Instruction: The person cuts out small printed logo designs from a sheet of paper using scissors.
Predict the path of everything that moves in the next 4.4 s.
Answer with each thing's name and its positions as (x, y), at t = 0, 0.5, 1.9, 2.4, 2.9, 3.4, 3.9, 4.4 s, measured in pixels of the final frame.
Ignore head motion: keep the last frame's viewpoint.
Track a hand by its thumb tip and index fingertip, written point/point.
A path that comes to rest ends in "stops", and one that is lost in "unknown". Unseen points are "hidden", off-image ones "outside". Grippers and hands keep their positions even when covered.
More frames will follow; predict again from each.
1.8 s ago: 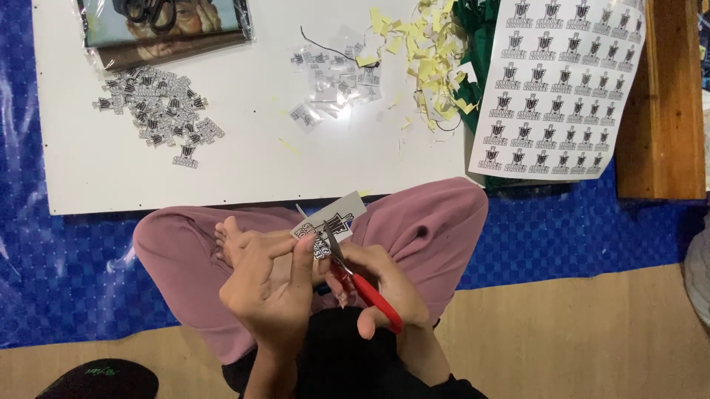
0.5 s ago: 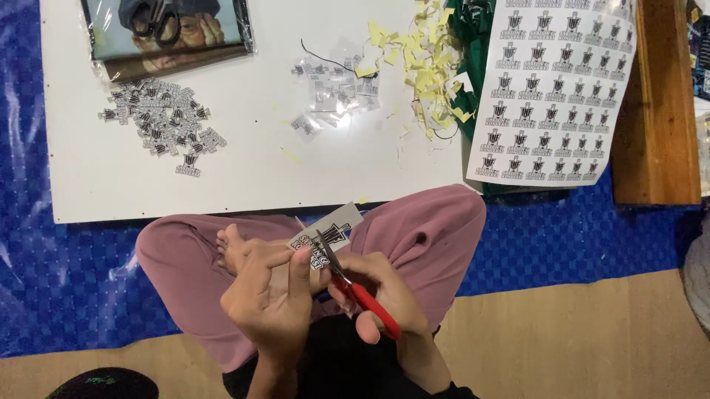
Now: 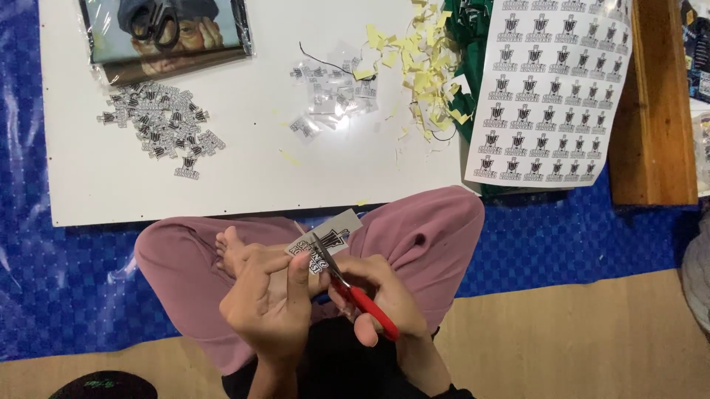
small paper piece with printed logo: (323, 242) (324, 244) (330, 244) (322, 244) (317, 244) (320, 242) (318, 255) (315, 265)
left hand: (310, 254)/(300, 265) (310, 255)/(300, 267) (314, 254)/(303, 259) (320, 258)/(317, 260) (319, 258)/(316, 252) (315, 256)/(312, 255) (321, 268)/(318, 265) (319, 275)/(315, 269)
right hand: (377, 336)/(324, 290) (375, 336)/(323, 288) (383, 341)/(325, 286) (336, 283)/(323, 277) (365, 329)/(323, 280) (369, 337)/(317, 270) (369, 336)/(321, 295) (333, 290)/(319, 293)

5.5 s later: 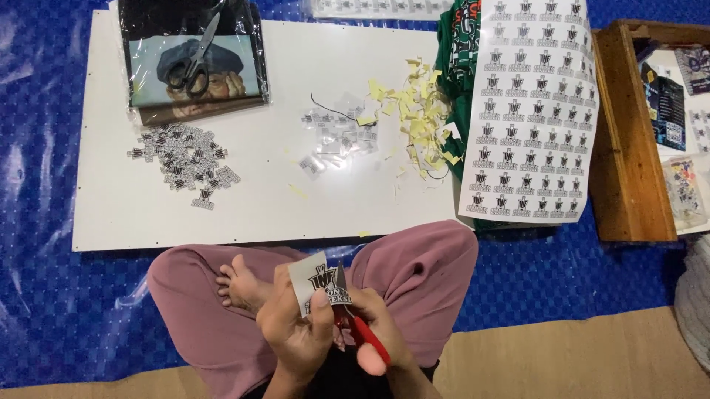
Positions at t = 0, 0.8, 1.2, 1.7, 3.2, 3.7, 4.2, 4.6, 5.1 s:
left hand: (326, 290)/(327, 273) (331, 292)/(332, 279) (330, 293)/(331, 280) stops
right hand: (378, 365)/(321, 310) (381, 366)/(322, 318) (373, 360)/(323, 315) (370, 357)/(320, 315) (393, 370)/(329, 323) (392, 372)/(330, 325) (386, 370)/(326, 324) (384, 372)/(330, 329) (381, 366)/(326, 323)

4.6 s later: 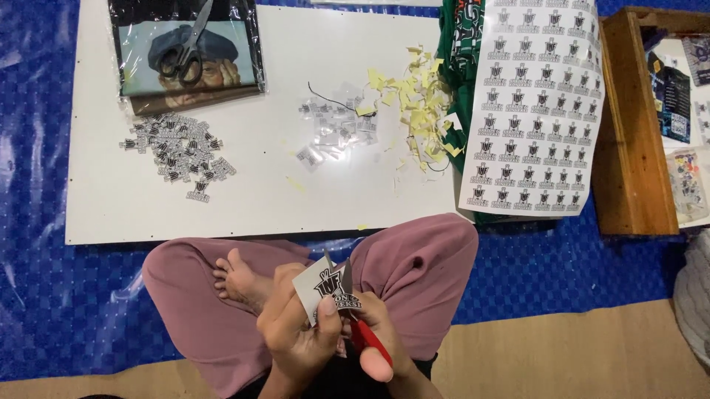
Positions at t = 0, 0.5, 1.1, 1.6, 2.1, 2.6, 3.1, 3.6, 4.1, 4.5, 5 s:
red-handled scissors: (354, 318) (354, 317) (357, 319) (360, 322) (362, 326) (362, 326) (361, 330) (360, 329) (362, 318) (364, 318) (369, 318)
small paper piece with printed logo: (325, 288) (325, 287) (325, 302) (333, 308) (326, 313) (317, 316) (309, 322) (301, 321) (310, 293) (301, 299) (308, 303)
left hand: (334, 297)/(332, 276) (334, 297)/(335, 279) (336, 298)/(333, 291) (336, 307)/(334, 311) (330, 312)/(333, 319) (324, 313)/(318, 323) (316, 322)/(312, 328) (308, 315)/(311, 323) (313, 310)/(318, 294) (300, 303)/(306, 292) (309, 307)/(309, 304)
right hand: (383, 371)/(329, 324) (380, 365)/(325, 318) (387, 371)/(330, 326) (394, 370)/(349, 334) (403, 367)/(357, 341) (413, 363)/(339, 342) (406, 363)/(347, 338) (397, 370)/(343, 343) (388, 357)/(349, 329) (398, 365)/(344, 329) (388, 370)/(351, 320)

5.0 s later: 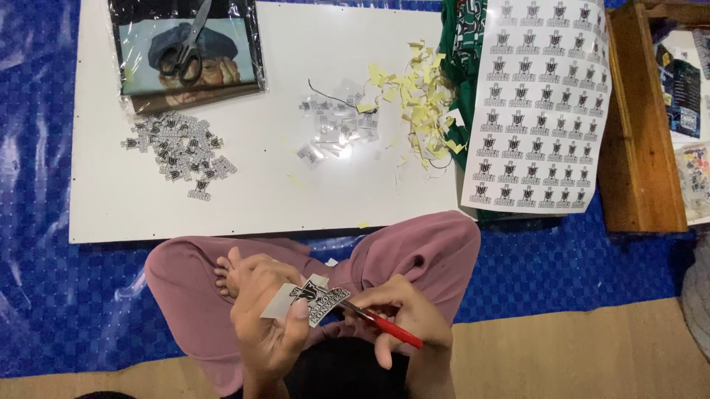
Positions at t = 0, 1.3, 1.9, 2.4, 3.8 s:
red-handled scissors: (367, 315) (367, 324) (364, 319) (362, 318) (352, 321)
small paper piece with printed logo: (305, 300) (345, 309) (344, 304) (342, 302) (337, 300)
left hand: (306, 305)/(306, 302) (353, 316)/(351, 330) (338, 297)/(340, 308) (338, 297)/(341, 306) (325, 297)/(333, 301)
right hand: (386, 368)/(350, 317) (400, 366)/(363, 330) (401, 357)/(359, 337) (391, 358)/(361, 335) (365, 364)/(342, 330)

